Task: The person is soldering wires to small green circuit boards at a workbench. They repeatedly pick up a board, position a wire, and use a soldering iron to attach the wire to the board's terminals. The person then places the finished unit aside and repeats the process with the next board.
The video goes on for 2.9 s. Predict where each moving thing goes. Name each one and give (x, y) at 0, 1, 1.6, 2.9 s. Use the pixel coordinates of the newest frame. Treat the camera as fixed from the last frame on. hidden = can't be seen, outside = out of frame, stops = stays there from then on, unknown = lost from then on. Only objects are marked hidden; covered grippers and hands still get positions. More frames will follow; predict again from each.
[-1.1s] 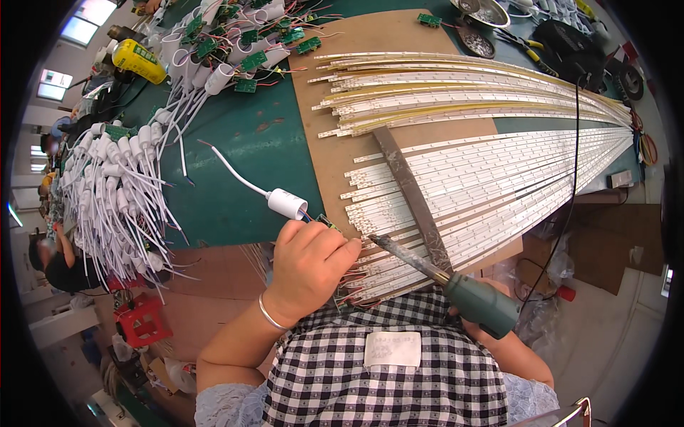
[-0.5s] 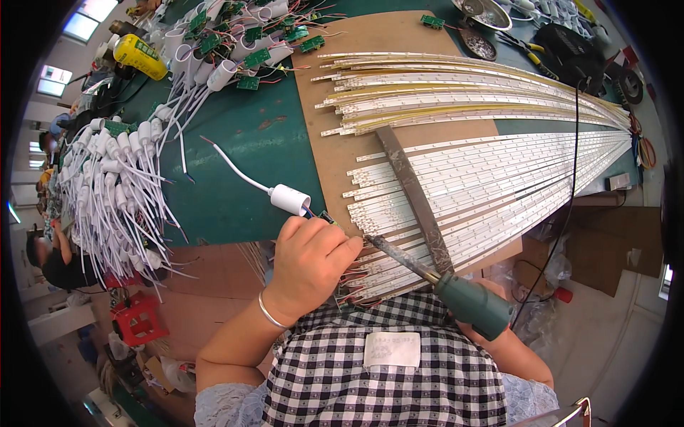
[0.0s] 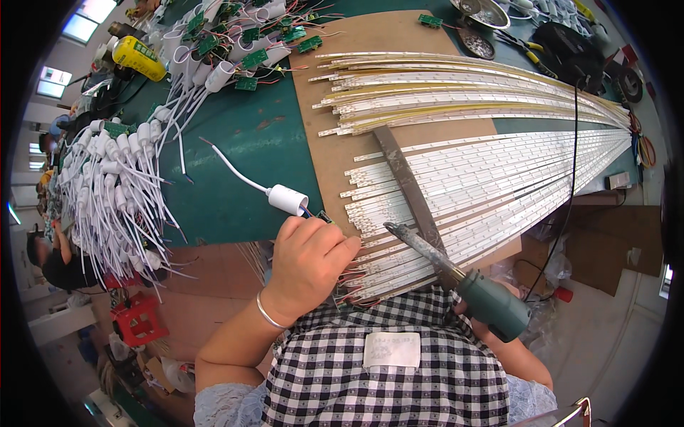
green-handled soldering iron: (468, 286) (460, 288) (450, 287) (464, 285)

